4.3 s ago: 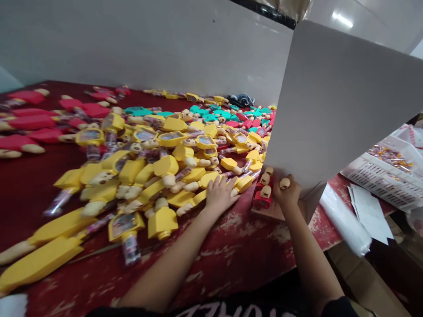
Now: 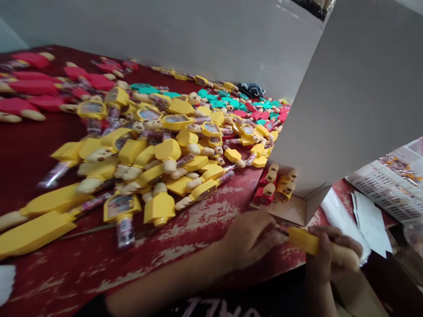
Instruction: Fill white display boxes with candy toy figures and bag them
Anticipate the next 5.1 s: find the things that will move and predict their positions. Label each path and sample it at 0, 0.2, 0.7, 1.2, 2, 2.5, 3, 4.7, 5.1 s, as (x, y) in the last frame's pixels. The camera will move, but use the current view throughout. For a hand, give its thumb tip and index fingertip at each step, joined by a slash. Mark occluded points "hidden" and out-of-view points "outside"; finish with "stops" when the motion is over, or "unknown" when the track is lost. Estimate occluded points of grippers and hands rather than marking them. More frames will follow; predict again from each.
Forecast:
white display box: (327, 132) (327, 132) (323, 130) (315, 131) (324, 140) stops
yellow candy toy figure: (305, 240) (286, 221) (282, 201) (276, 190) (285, 205) (277, 211) stops
yellow candy toy figure: (204, 190) (204, 190) (204, 190) (204, 190) (204, 190) (211, 188) (312, 265) (254, 243) (278, 299)
left hand: (281, 235)/(277, 231) (268, 210)/(276, 199) (256, 198)/(249, 179) (255, 197)/(254, 190) (227, 204)/(227, 186) (203, 197)/(193, 190) (288, 299)/(300, 274) (262, 244)/(259, 219) (294, 307)/(287, 281)
right hand: (316, 234)/(325, 246) (296, 219)/(304, 227) (298, 197)/(303, 205) (291, 190)/(294, 197) (278, 215)/(296, 200) (278, 238)/(285, 226) (306, 247)/(306, 249) (282, 225)/(279, 221) (337, 236)/(336, 254)

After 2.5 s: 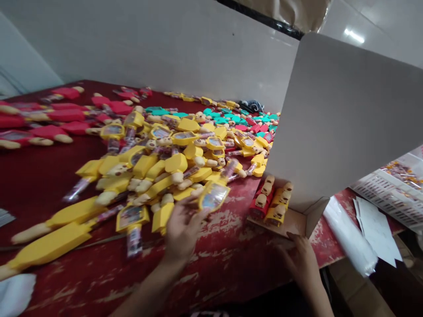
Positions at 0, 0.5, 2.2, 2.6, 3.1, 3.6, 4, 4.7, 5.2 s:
yellow candy toy figure: (213, 197) (306, 262) (252, 245) (275, 298) (269, 316) (265, 271) outside outside (241, 297)
left hand: (205, 206)/(196, 200) (284, 296)/(293, 269) (260, 245)/(258, 224) (289, 303)/(286, 284) (290, 306)/(285, 297) (283, 282)/(270, 267) outside outside outside/(243, 283)
right hand: (280, 245)/(285, 233) (301, 247)/(302, 249) (283, 233)/(281, 229) (329, 235)/(332, 254) (309, 251)/(312, 264) (300, 234)/(302, 255) outside outside (266, 315)/(268, 303)

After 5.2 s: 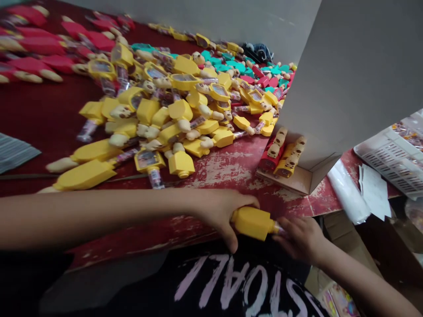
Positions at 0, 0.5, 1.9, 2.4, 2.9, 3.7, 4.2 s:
yellow candy toy figure: (253, 223) (254, 218) (258, 214) (253, 222) (254, 217) (256, 201) (297, 206)
left hand: (244, 239)/(253, 216) (247, 209)/(250, 210) (243, 227)/(267, 203) (240, 224)/(254, 212) (240, 206)/(257, 210) (258, 214)/(263, 202) unknown
right hand: (274, 235)/(275, 230) (263, 211)/(263, 234) (272, 225)/(271, 225) (270, 219)/(263, 241) (264, 214)/(261, 240) (288, 201)/(268, 224) (273, 233)/(271, 230)

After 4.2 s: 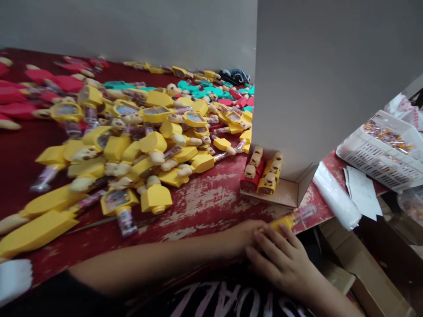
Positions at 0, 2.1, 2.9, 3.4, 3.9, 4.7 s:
yellow candy toy figure: (280, 225) (293, 166) (282, 161) stops
yellow candy toy figure: (202, 162) (202, 162) (193, 178) (309, 193) (293, 179) (288, 175)
right hand: (257, 262)/(252, 261) (287, 169)/(286, 159) (240, 223)/(240, 225) (322, 193)/(328, 191) (300, 174)/(304, 178) (284, 175)/(304, 164)

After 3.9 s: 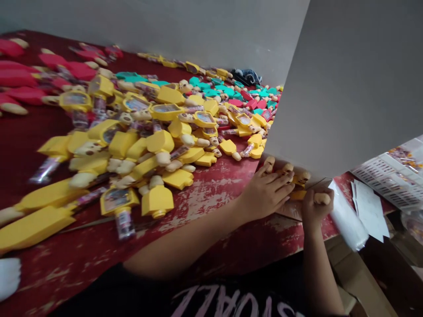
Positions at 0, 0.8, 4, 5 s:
left hand: (289, 194)/(294, 186) (230, 165)/(231, 166) unknown
right hand: (311, 190)/(315, 195) (294, 189)/(316, 180) unknown

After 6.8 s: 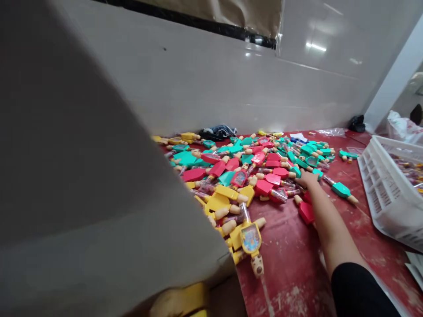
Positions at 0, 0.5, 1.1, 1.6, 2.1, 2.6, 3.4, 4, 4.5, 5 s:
teal candy toy figure: (297, 173) (305, 204) outside hidden hidden hidden hidden hidden hidden hidden
teal candy toy figure: (317, 174) (324, 197) (324, 237) outside outside hidden hidden hidden outside hidden
right hand: (293, 178)/(300, 172) (301, 208)/(306, 198) (309, 298)/(304, 264) unknown

